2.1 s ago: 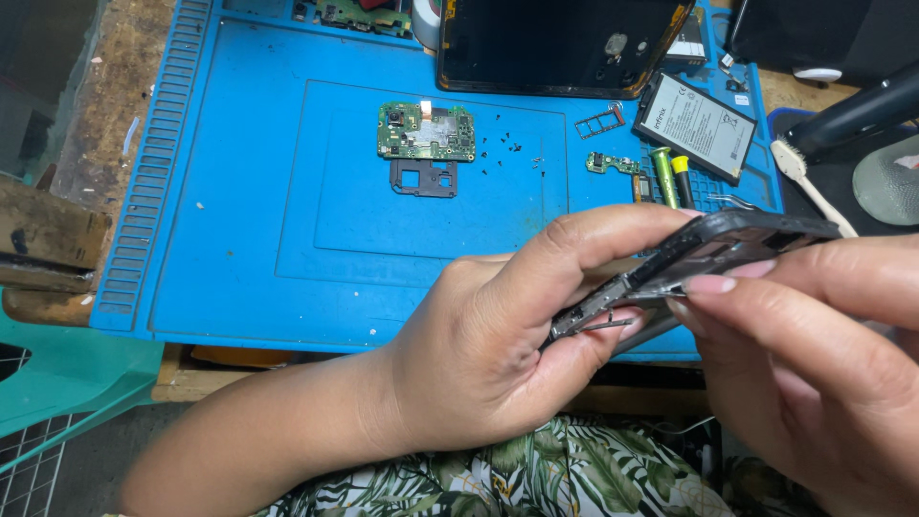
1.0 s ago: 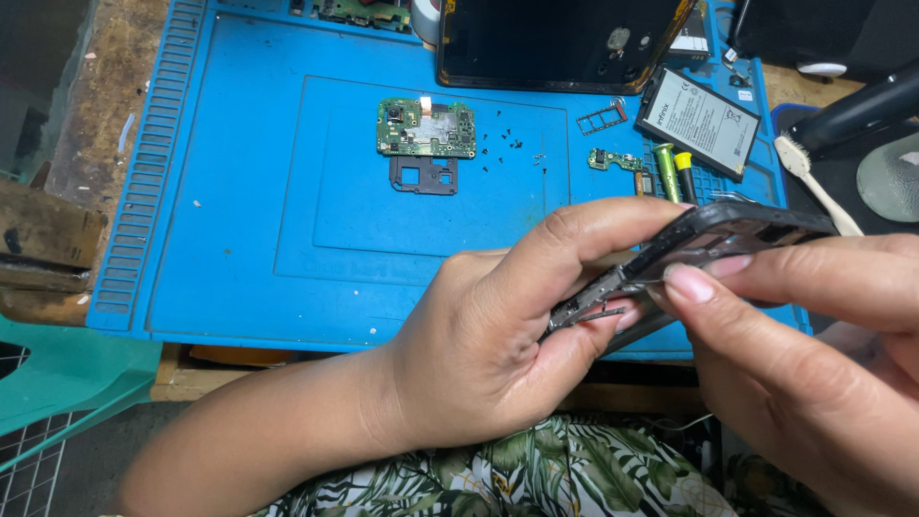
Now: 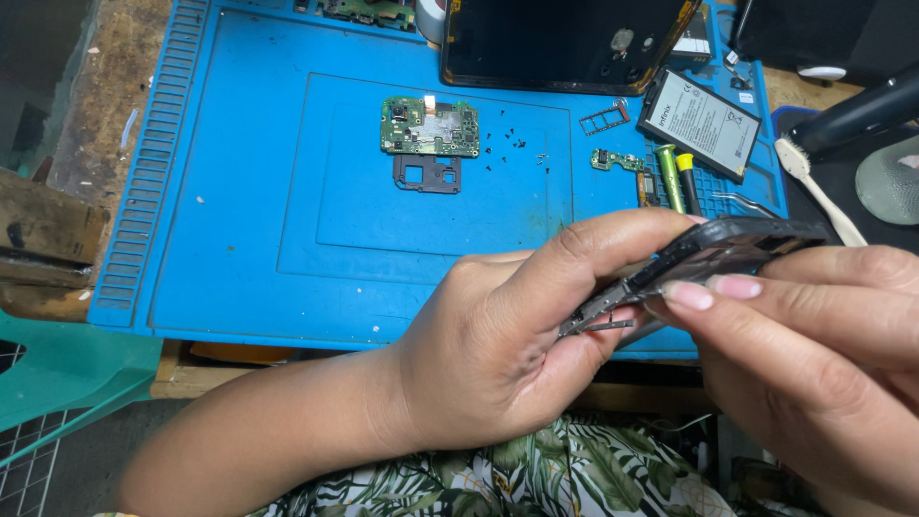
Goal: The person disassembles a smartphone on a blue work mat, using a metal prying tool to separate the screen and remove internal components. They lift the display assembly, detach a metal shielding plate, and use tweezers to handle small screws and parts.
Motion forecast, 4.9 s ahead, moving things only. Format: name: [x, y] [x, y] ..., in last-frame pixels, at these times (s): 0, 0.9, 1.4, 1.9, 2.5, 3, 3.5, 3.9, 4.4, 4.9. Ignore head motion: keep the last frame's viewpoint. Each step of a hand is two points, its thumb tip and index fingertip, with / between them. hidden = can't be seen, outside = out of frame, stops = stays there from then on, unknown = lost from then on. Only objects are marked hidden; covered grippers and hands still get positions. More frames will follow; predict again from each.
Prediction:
phone display frame with metal backing: [686, 264] [684, 263] [702, 280] [706, 287] [701, 276] [636, 242] [619, 255] [633, 236] [619, 223] [606, 230]
thin flex cable strip: [609, 326] [617, 334] [628, 349] [627, 356] hidden hidden [578, 306] [575, 290] [592, 303] [605, 287]
straight metal tweezers: hidden hidden hidden hidden hidden [753, 279] [697, 272] [697, 309] [750, 273] [755, 218]
left hand: [625, 310]/[659, 226] [612, 323]/[664, 229] [608, 337]/[677, 247] [614, 344]/[681, 255] [642, 313]/[616, 224] [598, 285]/[601, 233] [556, 261]/[583, 198] [558, 245]/[584, 184] [555, 237]/[584, 181] [545, 282]/[583, 239]
right hand: [703, 306]/[687, 291] [678, 298]/[684, 266] [695, 306]/[696, 285] [701, 331]/[689, 313] [722, 306]/[771, 268] [691, 273]/[675, 189] [684, 293]/[671, 212] [587, 330]/[602, 293] [611, 332]/[578, 297] [613, 305]/[604, 297]

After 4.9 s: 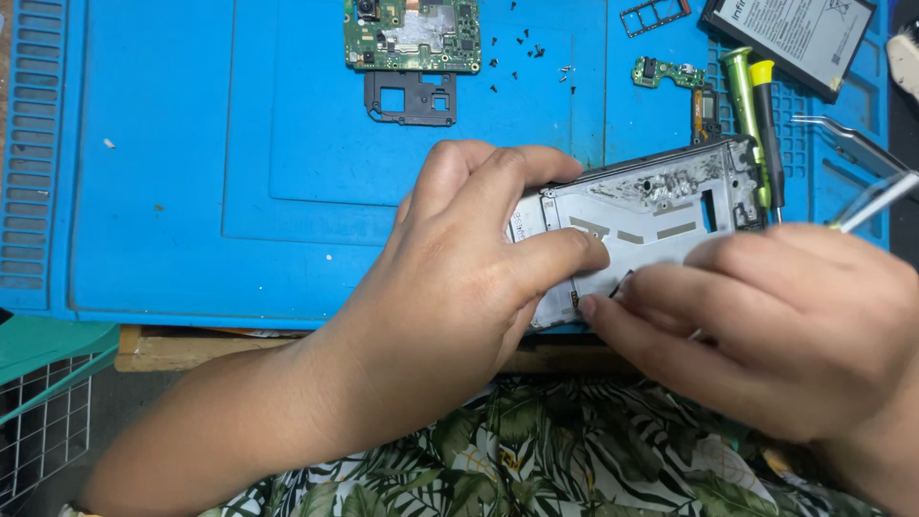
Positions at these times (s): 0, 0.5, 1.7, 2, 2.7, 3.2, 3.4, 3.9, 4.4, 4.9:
straight metal tweezers: [847, 223] [816, 193] [751, 253] [714, 265] [636, 289] [712, 295] [706, 290] [688, 292] [689, 302] [690, 311]
left hand: [542, 288]/[597, 243] [555, 317]/[600, 283] [558, 333]/[574, 311] [553, 331]/[545, 320] [565, 325]/[587, 303] [560, 345]/[587, 292] [566, 346]/[579, 294] [563, 341]/[583, 286] [559, 341]/[572, 285] [543, 330]/[557, 285]
right hand: [627, 309]/[616, 303] [598, 322]/[625, 290] [758, 271]/[725, 191] [659, 299]/[621, 258] [669, 308]/[649, 275] [684, 326]/[613, 271] [663, 322]/[613, 273] [669, 321]/[602, 267] [650, 326]/[618, 268] [662, 365]/[610, 273]

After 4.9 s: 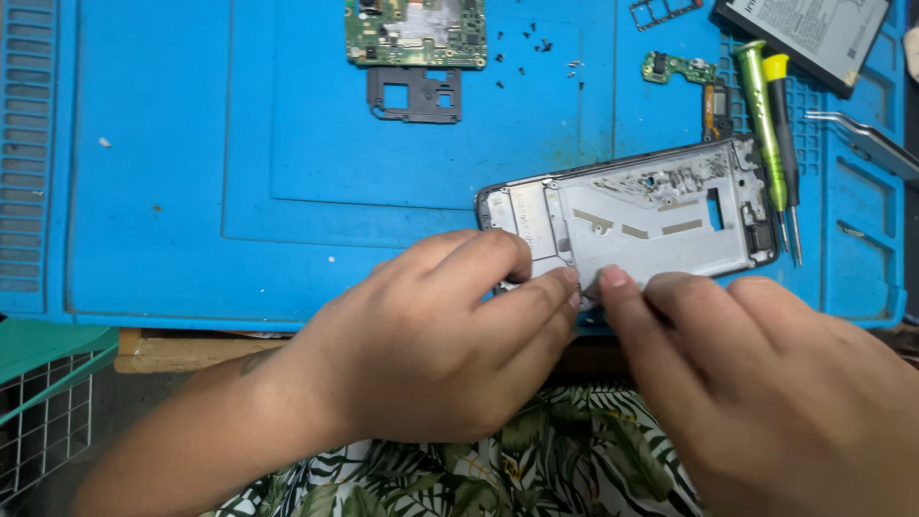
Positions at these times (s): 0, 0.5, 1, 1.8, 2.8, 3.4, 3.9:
straight metal tweezers: [702, 312] [703, 320] [766, 343] hidden hidden hidden [741, 327]
left hand: [544, 336]/[559, 288] [544, 338]/[549, 290] [553, 337]/[556, 300] [554, 324]/[546, 304] [555, 337]/[546, 306] [546, 334]/[553, 298] [550, 332]/[558, 296]
right hand: [672, 369]/[617, 272] [673, 341]/[611, 282] [637, 366]/[609, 281] [662, 382]/[620, 291] [648, 345]/[601, 291] [645, 341]/[600, 284] [646, 367]/[603, 286]

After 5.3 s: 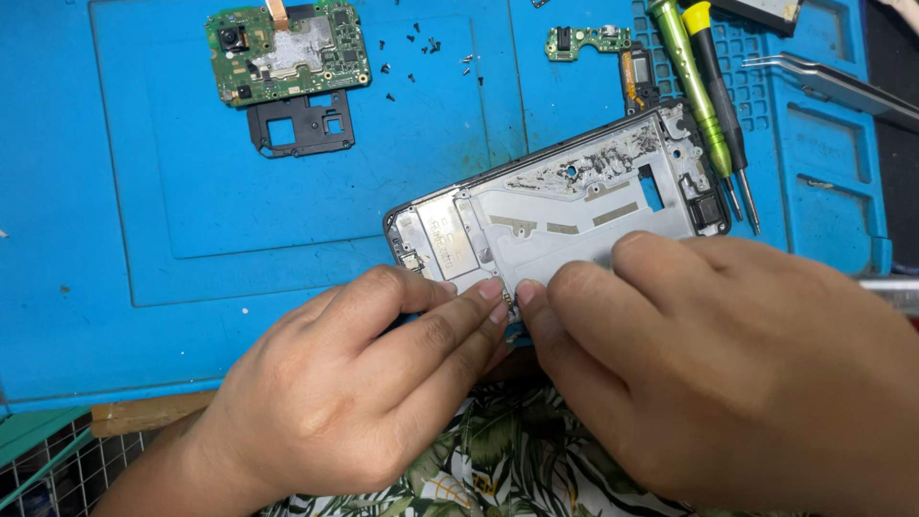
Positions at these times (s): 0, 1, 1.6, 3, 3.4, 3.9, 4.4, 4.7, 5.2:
phone display frame with metal backing: [557, 218] [560, 215] [563, 214] [563, 224] [567, 223] [572, 227] [560, 216] [527, 199] [535, 201]
thin flex cable strip: hidden hidden hidden hidden [516, 342] [527, 345] [557, 347] hidden hidden
straight metal tweezers: [883, 292] hidden [705, 301] [599, 300] [661, 272] [682, 272] [750, 310] [730, 299] [664, 286]
left hand: [478, 348]/[483, 311] [483, 340]/[484, 304] [492, 335]/[492, 298] [478, 353]/[508, 311] [471, 361]/[510, 302] [483, 395]/[519, 270] [518, 375]/[514, 214] [563, 417]/[487, 241] [545, 372]/[517, 279]
right hand: [602, 384]/[559, 308] [584, 364]/[532, 295] [585, 367]/[531, 295] [623, 422]/[541, 285] [714, 300]/[660, 212] [744, 320]/[715, 256] [696, 327]/[640, 299] [682, 319]/[616, 285] [696, 292]/[634, 260]

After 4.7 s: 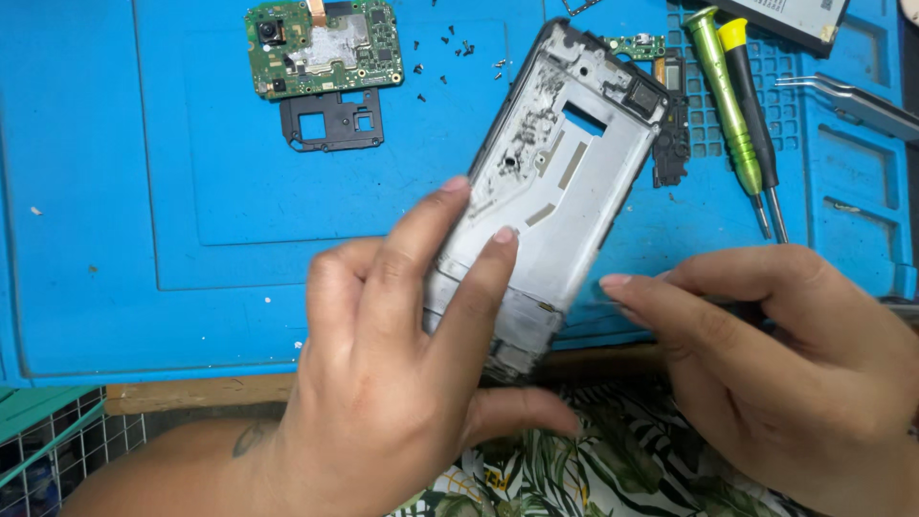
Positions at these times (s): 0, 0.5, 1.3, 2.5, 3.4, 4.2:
phone display frame with metal backing: [543, 198] [544, 202] [522, 200] [509, 194] [512, 188] [519, 192]
straight metal tweezers: [747, 309] [678, 293] [794, 233] [601, 284] [595, 267] [739, 172]
left hand: [569, 420]/[501, 239] [553, 375]/[529, 279] [575, 393]/[579, 293] [562, 377]/[555, 289] [558, 368]/[550, 290] [566, 373]/[554, 295]
right hand: [695, 327]/[629, 289] [711, 300]/[649, 265] [710, 258]/[676, 229] [709, 340]/[615, 261] [666, 264]/[608, 258] [650, 270]/[619, 264]

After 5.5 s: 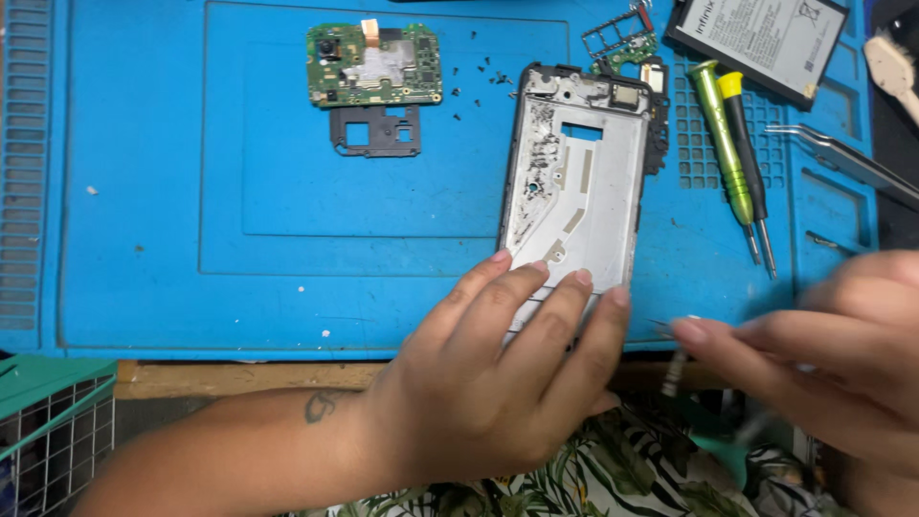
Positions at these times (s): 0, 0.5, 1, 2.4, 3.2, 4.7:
phone display frame with metal backing: [572, 223] [534, 253] [36, 113] [121, 135] stops
thin flex cable strip: [675, 371] [810, 335] hidden [522, 267] [536, 270] [525, 255]
straight metal tweezers: [783, 362] [765, 341] [740, 312] [726, 221] [850, 185] [850, 185]
left hand: [619, 381]/[613, 291] [529, 400]/[560, 346] [98, 272]/[100, 226] [507, 333]/[550, 268] [508, 325]/[550, 272] [517, 320]/[544, 266]
right hand: [780, 368]/[716, 328] [810, 313]/[836, 301] [664, 302]/[639, 268] [715, 237]/[683, 170] [739, 253]/[738, 226] [664, 275]/[633, 265]

